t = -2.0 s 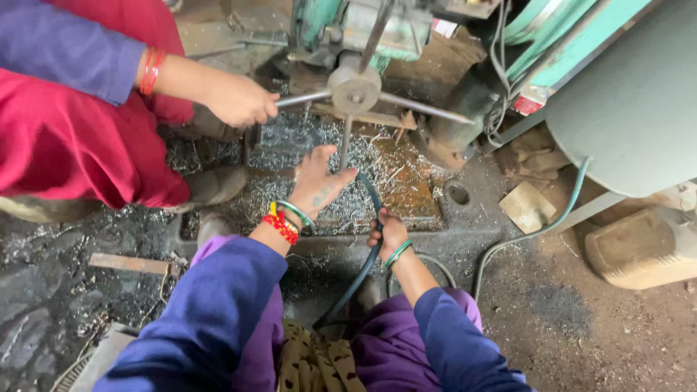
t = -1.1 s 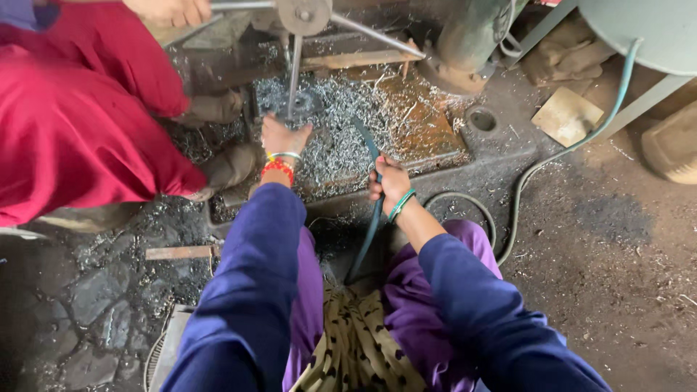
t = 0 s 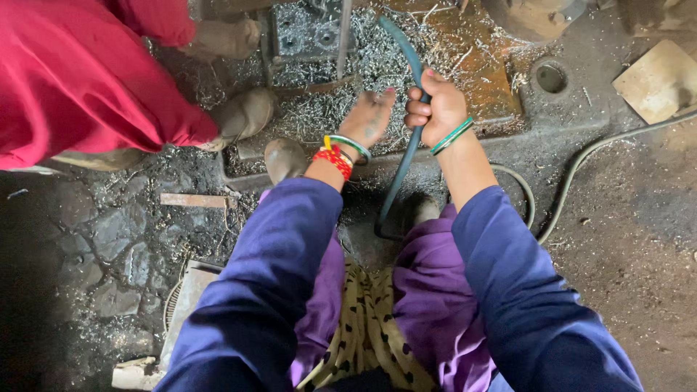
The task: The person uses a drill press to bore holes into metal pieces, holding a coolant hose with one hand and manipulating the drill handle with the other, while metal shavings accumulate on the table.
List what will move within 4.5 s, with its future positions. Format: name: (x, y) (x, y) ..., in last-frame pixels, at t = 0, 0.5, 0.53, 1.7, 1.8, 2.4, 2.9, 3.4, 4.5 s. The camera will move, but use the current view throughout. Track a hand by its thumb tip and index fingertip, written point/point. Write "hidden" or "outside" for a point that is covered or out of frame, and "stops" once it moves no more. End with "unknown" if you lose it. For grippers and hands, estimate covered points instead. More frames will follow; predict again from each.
blue-green coolant hose: (420, 114) (404, 99) (402, 100) (350, 92) (348, 91) (349, 95) (349, 102) (384, 119) (382, 135)
left hand: (395, 87)/(380, 102) (425, 124)/(394, 130) (423, 127)/(392, 130) (353, 129)/(336, 107) (352, 130)/(334, 107) (349, 128)/(330, 106) (350, 130)/(331, 110) (365, 178)/(354, 159) (381, 198)/(376, 172)
right hand: (427, 70)/(423, 74) (409, 58)/(400, 60) (407, 58)/(398, 60) (363, 54)/(359, 58) (358, 53)/(354, 60) (360, 55)/(355, 62) (368, 62)/(361, 70) (397, 76)/(391, 85) (390, 138)/(384, 142)

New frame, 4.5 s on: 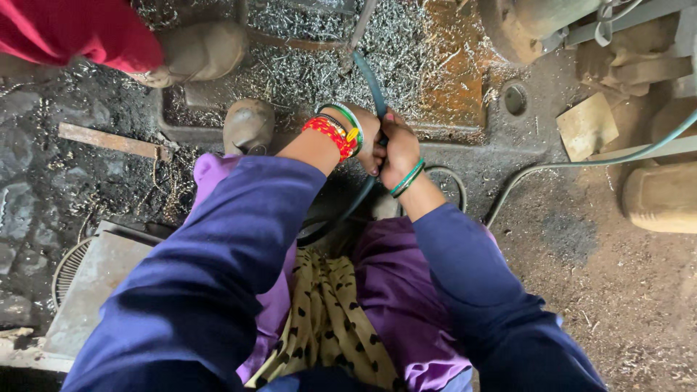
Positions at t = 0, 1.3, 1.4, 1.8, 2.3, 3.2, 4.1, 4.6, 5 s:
blue-green coolant hose: (381, 111) (394, 113) (402, 120) (410, 126) (409, 126) (398, 120) (391, 117) (397, 127) (365, 71)
left hand: (367, 177)/(363, 149) (362, 164)/(359, 155) (364, 162)/(361, 154) (347, 187)/(354, 165) (342, 159)/(338, 150) (343, 164)/(339, 151) (344, 161)/(339, 150) (361, 187)/(356, 181) (377, 101)/(360, 101)
right hand: (387, 116)/(381, 118) (401, 92)/(398, 96) (415, 91)/(411, 94) (436, 86)/(432, 78) (429, 96)/(457, 58) (415, 86)/(454, 45) (405, 77)/(440, 32) (388, 44)/(414, 33) (360, 56)/(369, 30)

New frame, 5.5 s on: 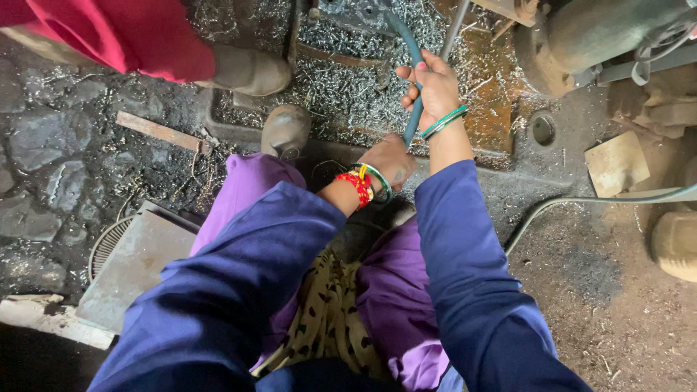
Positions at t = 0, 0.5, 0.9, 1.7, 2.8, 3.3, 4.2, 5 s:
blue-green coolant hose: (415, 112) (397, 112) (396, 100) (416, 106) (419, 104) (417, 106) (414, 106) (406, 111)
spoked metal drill feed handle: (455, 26) (455, 26) (455, 26) (455, 26) (455, 26) hidden hidden outside
left hand: (409, 159)/(390, 152) (397, 142)/(374, 127) (398, 136)/(372, 119) (406, 160)/(389, 131) (408, 145)/(398, 125) (406, 150)/(396, 125) (404, 152)/(393, 125) (357, 44)/outside
right hand: (420, 62)/(418, 50) (404, 67)/(401, 73) (399, 70)/(397, 71) (431, 63)/(430, 70) (446, 62)/(435, 56) (441, 61)/(432, 57) (442, 59)/(432, 55) (444, 51)/(437, 41)

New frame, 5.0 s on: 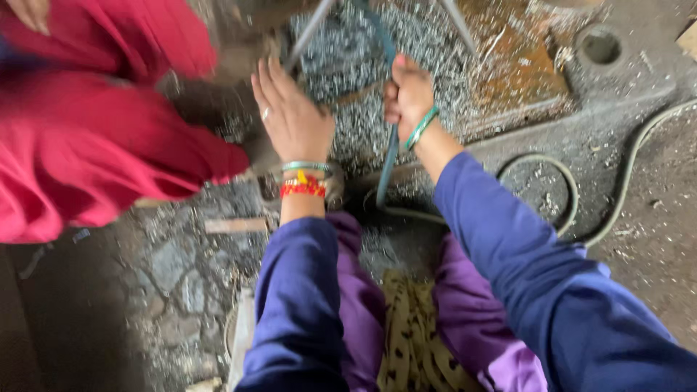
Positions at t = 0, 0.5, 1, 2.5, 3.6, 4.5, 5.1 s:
spoked metal drill feed handle: (311, 28) outside (310, 15) (271, 62) (427, 40) (432, 45) (437, 45)
left hand: (310, 108)/(268, 61) (320, 101)/(263, 54) (307, 107)/(256, 53) (311, 92)/(257, 64) (304, 84)/(257, 62) (310, 84)/(268, 66) (316, 83)/(276, 66)
right hand: (398, 60)/(392, 52) (396, 58)/(387, 62) (409, 58)/(397, 62) (389, 54)/(382, 64) (389, 50)/(376, 48) stops

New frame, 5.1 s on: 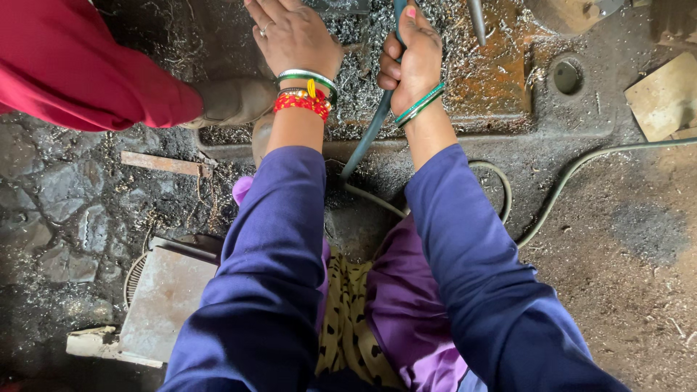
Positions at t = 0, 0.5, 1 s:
left hand: (314, 27)/outside (319, 29)/outside (317, 28)/(296, 7)
right hand: (412, 9)/(397, 5) (409, 6)/(400, 23) (404, 11)/(394, 15)

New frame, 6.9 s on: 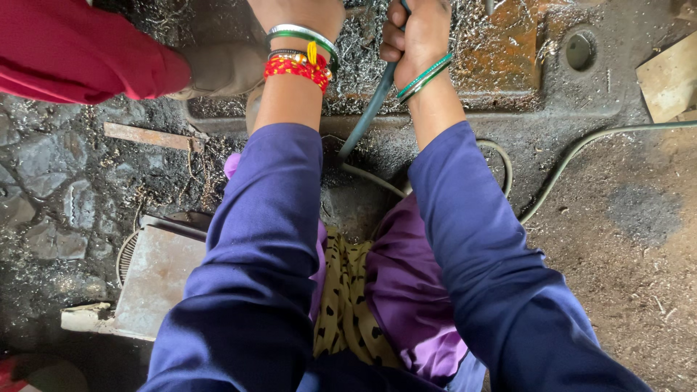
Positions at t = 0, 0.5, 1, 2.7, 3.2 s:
blue-green coolant hose: (389, 76) (387, 74) (382, 80) outside outside
right hand: outside/(409, 10) outside/(406, 10) outside/(402, 19) outside outside

